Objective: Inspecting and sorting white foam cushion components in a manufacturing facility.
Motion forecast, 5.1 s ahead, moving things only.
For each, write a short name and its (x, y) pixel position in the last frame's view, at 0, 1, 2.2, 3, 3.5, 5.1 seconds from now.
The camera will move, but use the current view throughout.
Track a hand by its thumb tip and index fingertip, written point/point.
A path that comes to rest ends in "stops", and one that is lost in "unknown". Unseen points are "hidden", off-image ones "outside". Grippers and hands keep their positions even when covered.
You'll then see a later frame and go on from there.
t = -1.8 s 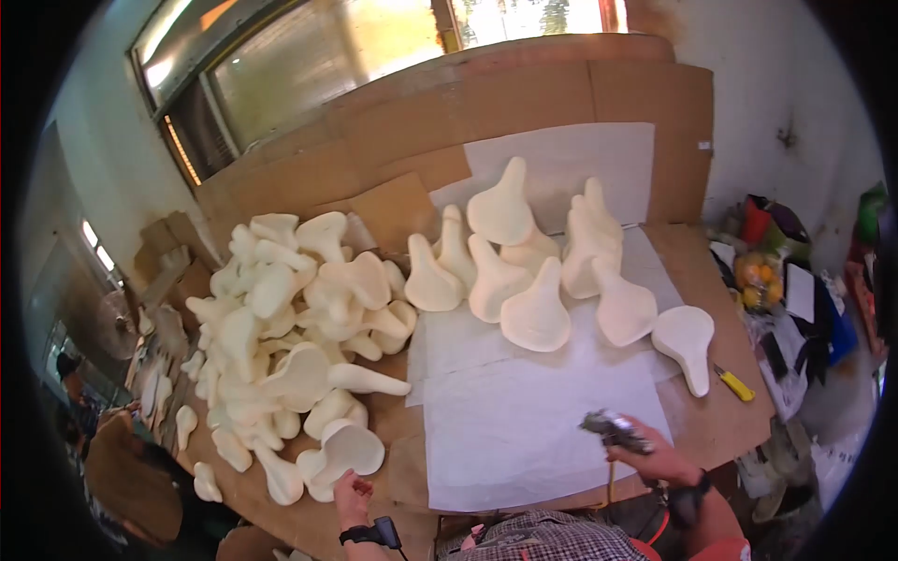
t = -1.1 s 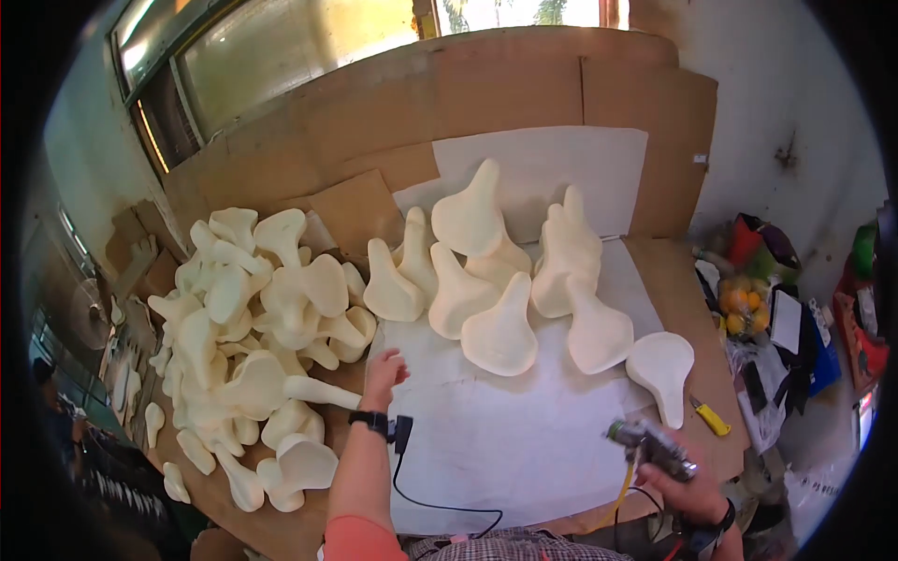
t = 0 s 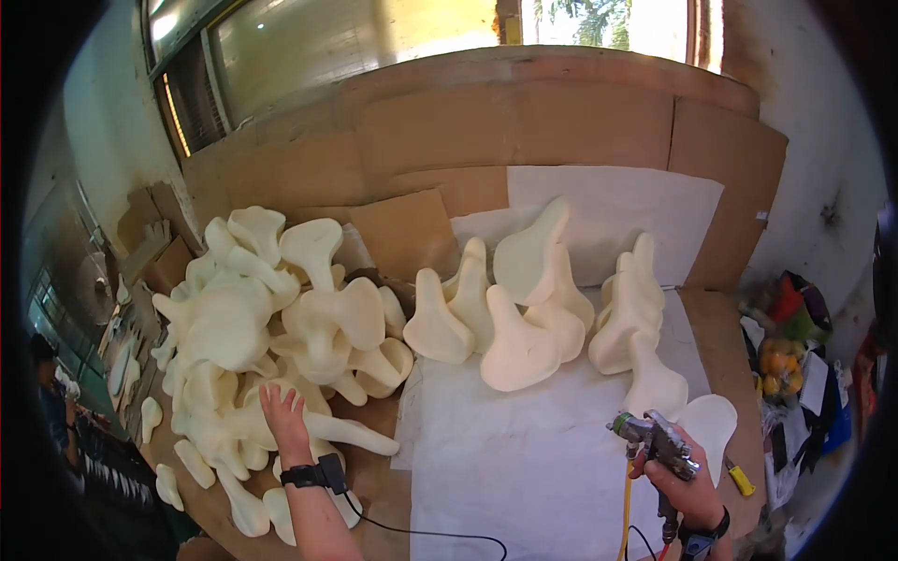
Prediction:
metal spray gun: (657, 443) (673, 432) (687, 508) (704, 478) (697, 451) (553, 483)
white foam saddle cushion: (529, 261) (528, 264) (494, 404) (501, 358) (506, 361) (187, 542)
white foam saddle cushion: (518, 349) (518, 349) (518, 349) (528, 336) (524, 328) (196, 515)
white foam saddle cushion: (556, 328) (556, 328) (556, 328) (556, 328) (556, 328) (222, 522)
left hand: (284, 386)/(281, 378) (504, 250)/(505, 233) (454, 406)/(446, 401) (477, 376)/(468, 353) (492, 386)/(490, 357) (232, 559)/(236, 549)
right hand: (645, 469)/(650, 425) (667, 449)/(667, 421) (672, 532)/(685, 492) (689, 503)/(700, 462) (685, 470)/(692, 437) (555, 507)/(550, 469)

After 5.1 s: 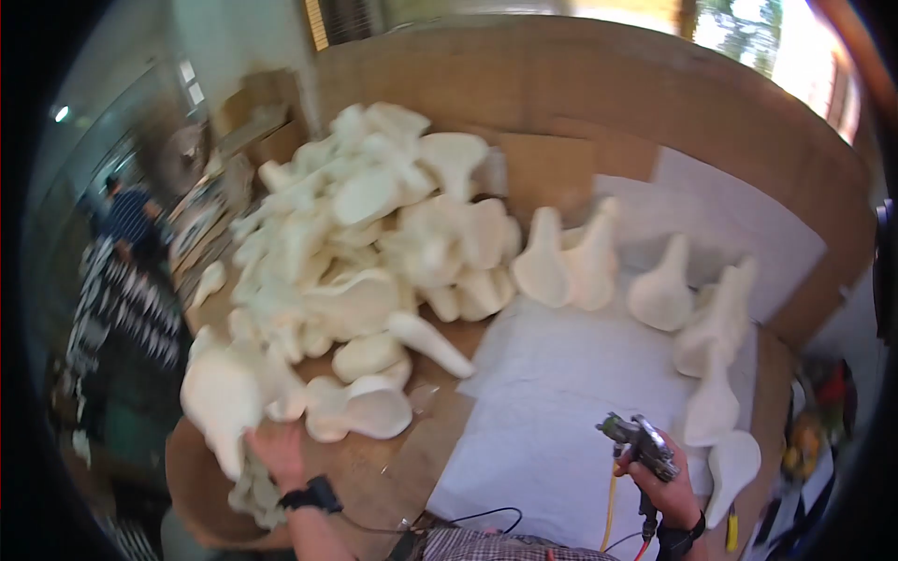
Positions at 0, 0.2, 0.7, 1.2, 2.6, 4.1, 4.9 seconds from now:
metal spray gun: (640, 445) (673, 448) (695, 410) (682, 428) (700, 406) (661, 411) hidden
white foam saddle cushion: (222, 397) (236, 422) hidden hidden hidden hidden hidden
white foam saddle cushion: (542, 268) (542, 268) (542, 268) (572, 294) (620, 299) (624, 284) (412, 403)
nested white foam saddle cushions: (591, 265) (591, 265) (591, 265) (591, 265) (613, 240) (614, 241) (426, 387)
left hand: (263, 426)/(271, 416) (318, 391)/(318, 385) (519, 268)/(517, 250) (543, 282)/(536, 279) (597, 286)/(591, 252) (603, 269)/(602, 250) (383, 428)/(378, 405)
right hand: (633, 468)/(641, 431) (652, 468)/(668, 432) (686, 428)/(697, 395) (670, 448)/(681, 416) (697, 424)/(694, 423) (653, 420)/(660, 400) (581, 469)/(580, 446)

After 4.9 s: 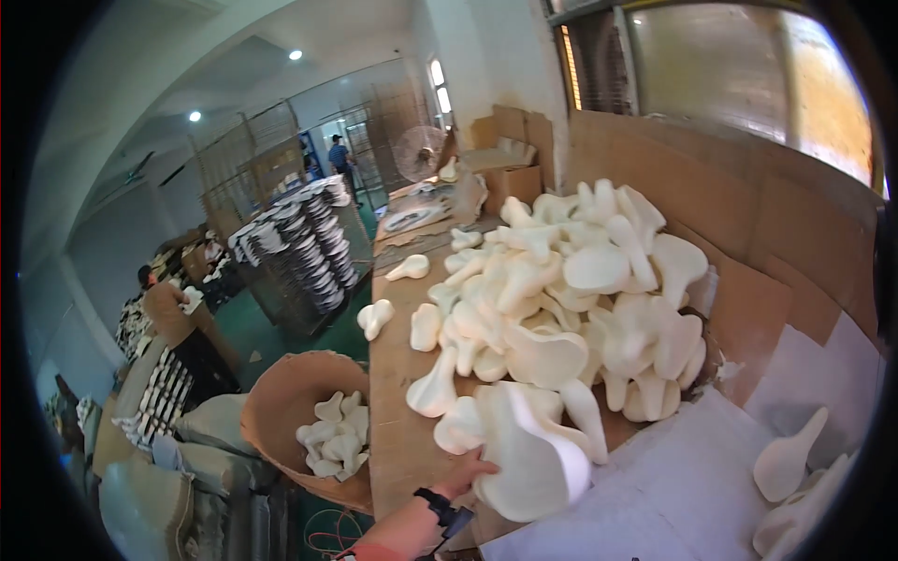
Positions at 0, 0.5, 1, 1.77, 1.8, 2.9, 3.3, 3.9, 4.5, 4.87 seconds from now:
metal spray gun: hidden hidden hidden (622, 560) outside (600, 543) (597, 546) (597, 548) stops
white foam saddle cushion: (533, 460) (295, 394) hidden hidden hidden hidden hidden hidden hidden hidden
nested white foam saddle cushions: (558, 452) (294, 382) hidden hidden hidden hidden hidden hidden hidden hidden
left hand: (497, 467)/(502, 447) (340, 356)/(319, 330) (390, 510)/(391, 511) (417, 442)/(415, 430) (405, 416)/(404, 397) outside outside/(421, 558) outside stops
right hand: outside outside (599, 552)/(602, 544) (597, 556)/(600, 551) (596, 558)/(600, 552) (589, 540)/(588, 552) (586, 548)/(590, 545) (586, 549)/(590, 544) (585, 558)/(590, 548) (584, 558)/(593, 543)

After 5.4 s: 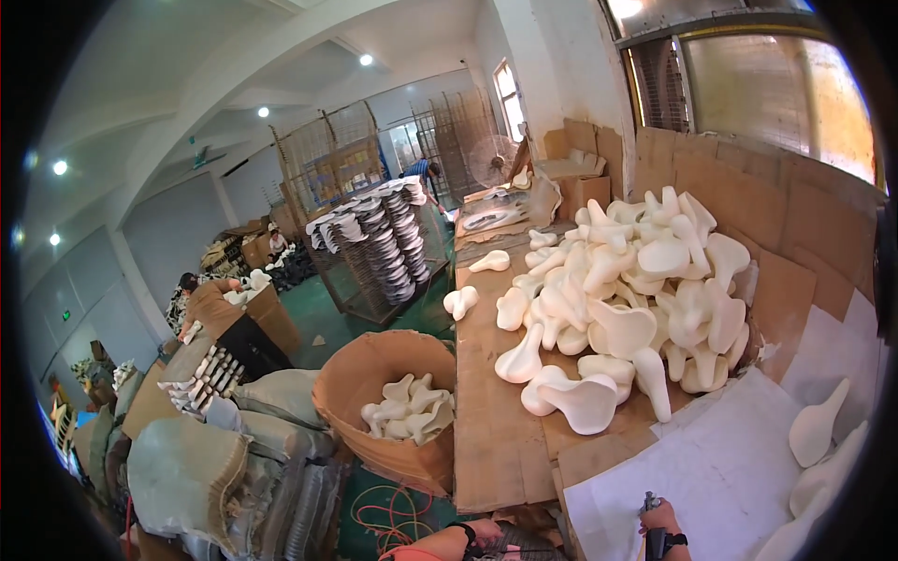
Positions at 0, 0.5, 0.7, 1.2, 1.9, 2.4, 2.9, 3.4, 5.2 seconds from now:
metal spray gun: (651, 512) (650, 538) outside hidden hidden hidden hidden hidden hidden
white foam saddle cushion: hidden hidden hidden hidden hidden hidden (811, 470) (802, 510) (822, 433)
nested white foam saddle cushions: hidden (822, 483) (822, 483) (822, 483) (822, 483) (822, 483) (822, 483) (822, 483) (828, 384)
left hand: (503, 536)/(502, 535) (532, 498)/(532, 497) (558, 458)/(561, 454) outside (741, 542)/(743, 529) (756, 549)/(760, 539) (781, 472)/(787, 461) (783, 496)/(789, 479) (799, 417)/(810, 398)
right hand: (644, 516)/(648, 507) (638, 540)/(647, 530) outside unknown

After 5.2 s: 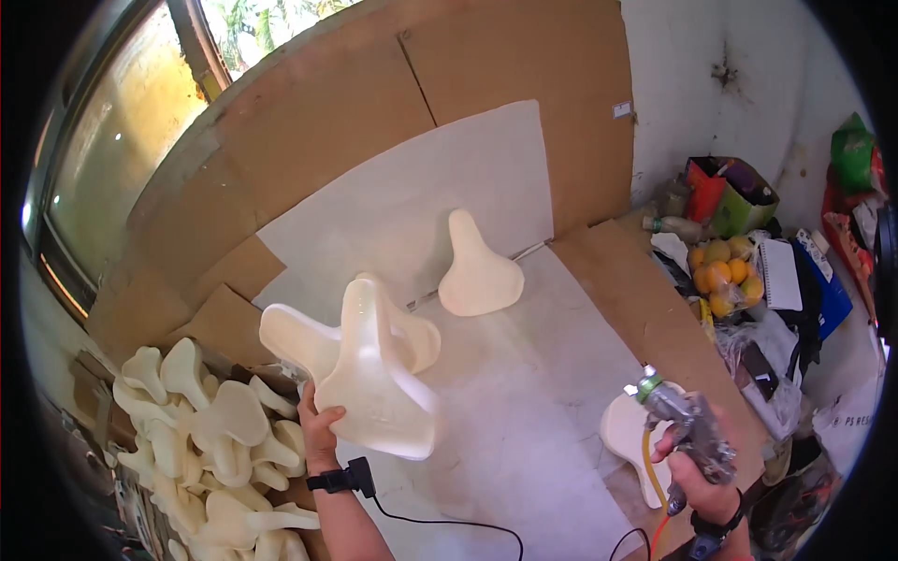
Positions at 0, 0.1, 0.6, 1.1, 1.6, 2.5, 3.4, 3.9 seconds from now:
metal spray gun: (685, 421) (644, 430) (610, 443) (574, 483) (506, 544) (568, 446) (482, 559) (676, 547)
white foam saddle cushion: (408, 337) (408, 337) (408, 337) (408, 337) (408, 337) (378, 346) hidden hidden
white foam saddle cushion: (373, 393) (412, 376) (535, 313) (376, 465) hidden hidden hidden hidden
nested white foam saddle cushions: (320, 348) (356, 313) (515, 252) (348, 358) outside hidden hidden hidden
white foam saddle cushion: (478, 275) (478, 275) (477, 240) (267, 418) outside hidden hidden hidden
left hand: (343, 409)/(332, 373) (370, 383)/(367, 346) (499, 306)/(492, 276) (364, 477)/(341, 437) unknown
right hand: (668, 459)/(684, 403) (636, 457)/(643, 415) (601, 464)/(603, 436) (576, 506)/(565, 473) outside/(488, 536) (561, 472)/(558, 445) outside/(473, 553) outside/(670, 534)

